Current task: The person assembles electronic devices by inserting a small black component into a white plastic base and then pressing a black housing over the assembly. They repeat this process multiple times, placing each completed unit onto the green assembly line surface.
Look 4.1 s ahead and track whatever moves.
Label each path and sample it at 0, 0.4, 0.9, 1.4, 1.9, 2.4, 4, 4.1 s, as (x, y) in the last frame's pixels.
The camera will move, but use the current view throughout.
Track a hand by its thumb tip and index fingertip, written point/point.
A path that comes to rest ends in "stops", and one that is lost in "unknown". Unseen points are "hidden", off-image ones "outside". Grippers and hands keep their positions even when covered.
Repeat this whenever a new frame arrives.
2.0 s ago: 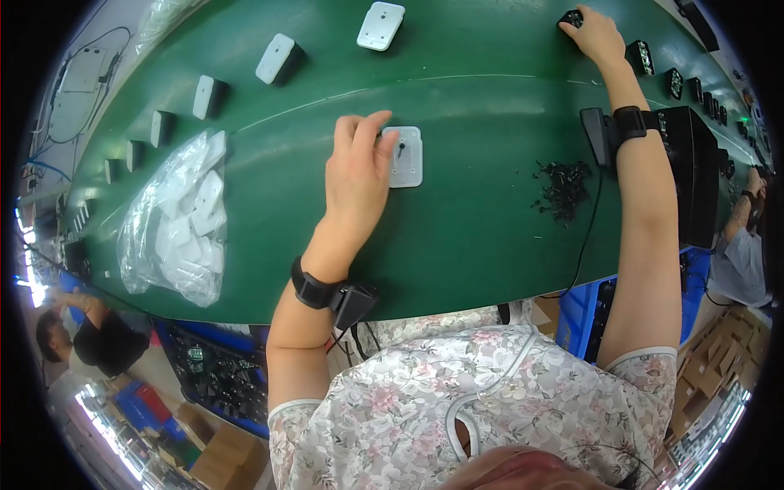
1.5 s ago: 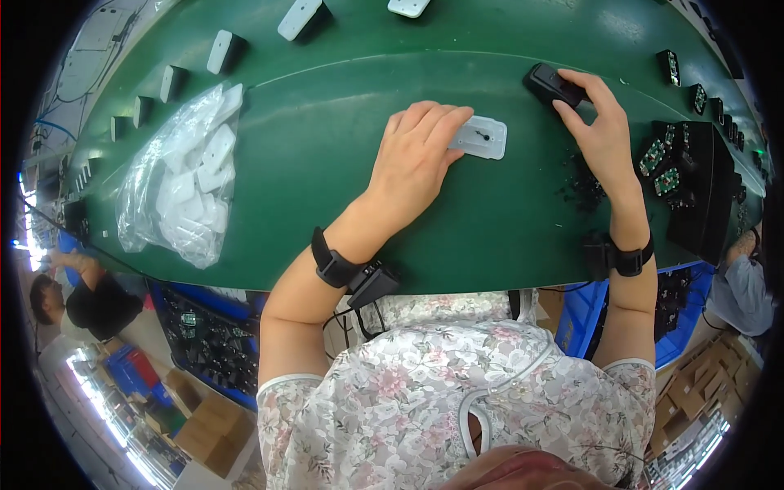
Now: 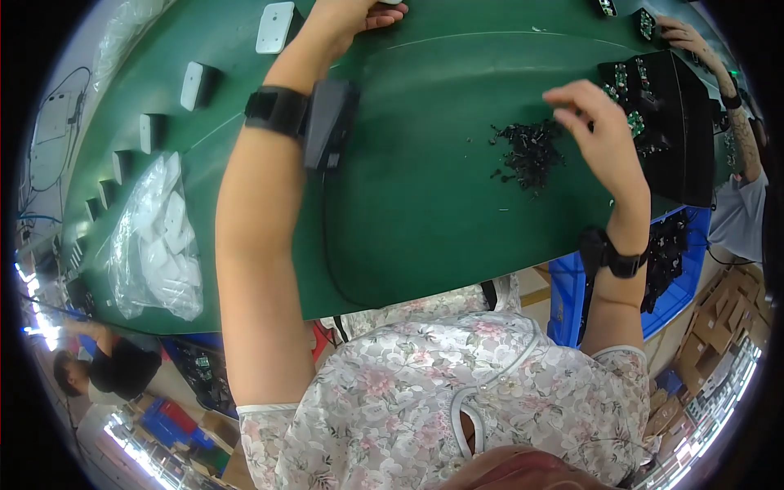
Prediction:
white plastic base: (390, 1) outside outside stops
white plastic base: hidden hidden (185, 202) (209, 153) (395, 117) (397, 145) (355, 138) (363, 134)
small black component: hidden hidden hidden hidden hidden (405, 139) (349, 132) (359, 126)
black housing: (604, 6) (604, 6) (604, 6) (604, 6) (604, 6) (604, 6) outside outside
left hand: outside (389, 0)/outside (192, 222)/(182, 202) (208, 176)/(206, 162) (400, 143)/(402, 128) (400, 153)/(399, 133) (326, 115)/(334, 106) (330, 115)/(337, 106)
right hand: (563, 111)/(556, 91) (538, 149)/(543, 138) (558, 102)/(563, 107) (491, 111)/(479, 95) (417, 128)/(416, 107) (422, 143)/(427, 137) outside outside

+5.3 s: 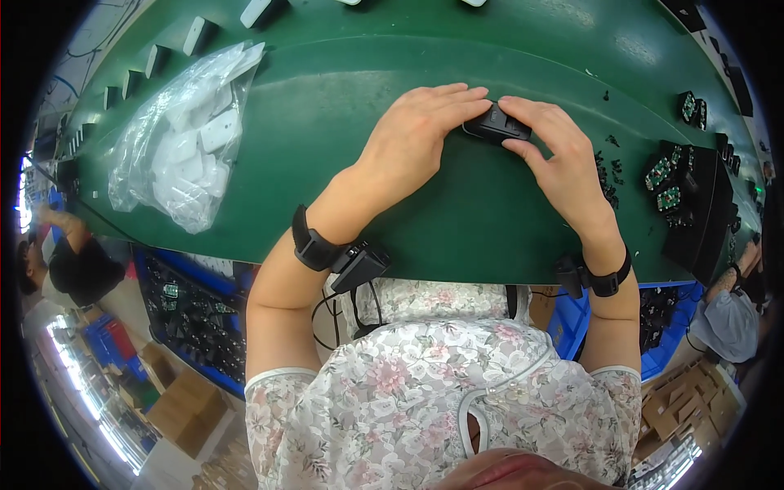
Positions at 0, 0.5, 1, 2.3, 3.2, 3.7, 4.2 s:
white plastic base: (475, 136) (501, 128) (522, 122) outside stops
black housing: (495, 122) (490, 119) (519, 106) hidden hidden hidden hidden
white plastic base: hidden hidden hidden (233, 124) (495, 111) (485, 107) (500, 111)
small black component: hidden hidden hidden (561, 105) (510, 113) (497, 115) (500, 118)
left hand: (440, 120)/(483, 98) (430, 131)/(477, 108) (469, 115)/(483, 77) (219, 141)/(222, 115) (503, 129)/(503, 107) (487, 124)/(490, 115) (484, 120)/(485, 102)
right hand: (514, 141)/(507, 101) (505, 144)/(493, 109) (514, 104)/(510, 75) (567, 107)/(566, 102) (522, 110)/(518, 109) (509, 121)/(513, 117) (514, 126)/(518, 124)

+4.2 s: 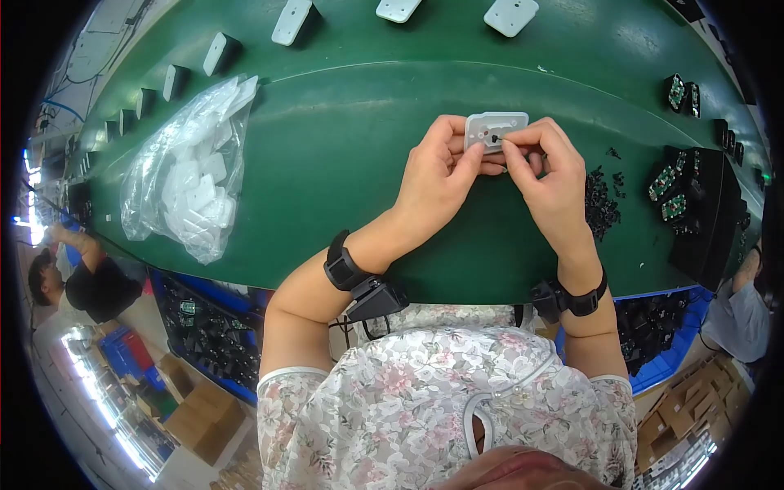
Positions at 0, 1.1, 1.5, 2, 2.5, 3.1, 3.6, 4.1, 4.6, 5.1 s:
white plastic base: (496, 131) (505, 151) (476, 127) (460, 139) (492, 154) hidden hidden (505, 170) (546, 32) (545, 31)
small black component: (496, 138) (468, 125) (459, 121) (452, 134) (499, 150) hidden hidden hidden hidden hidden
black housing: (674, 92) (674, 92) (674, 92) (629, 57) (538, 132) (489, 155) (495, 152) (511, 154) hidden hidden
left hand: (479, 142)/(481, 123) (491, 151)/(494, 141) (444, 114)/(444, 109) (457, 145)/(446, 103) (465, 152)/(490, 113) (440, 154)/(489, 129) (441, 151)/(500, 129) (475, 159)/(498, 120) (542, 13)/(541, 29) (539, 88)/(509, 64)
right hand: (510, 145)/(515, 144) (507, 155)/(519, 142) (579, 84)/(596, 62) (628, 61)/(634, 53) (551, 150)/(552, 115) (514, 164)/(502, 133) (517, 168)/(512, 138) (519, 151)/(510, 120) (604, 145)/(608, 131) (627, 144)/(628, 142)

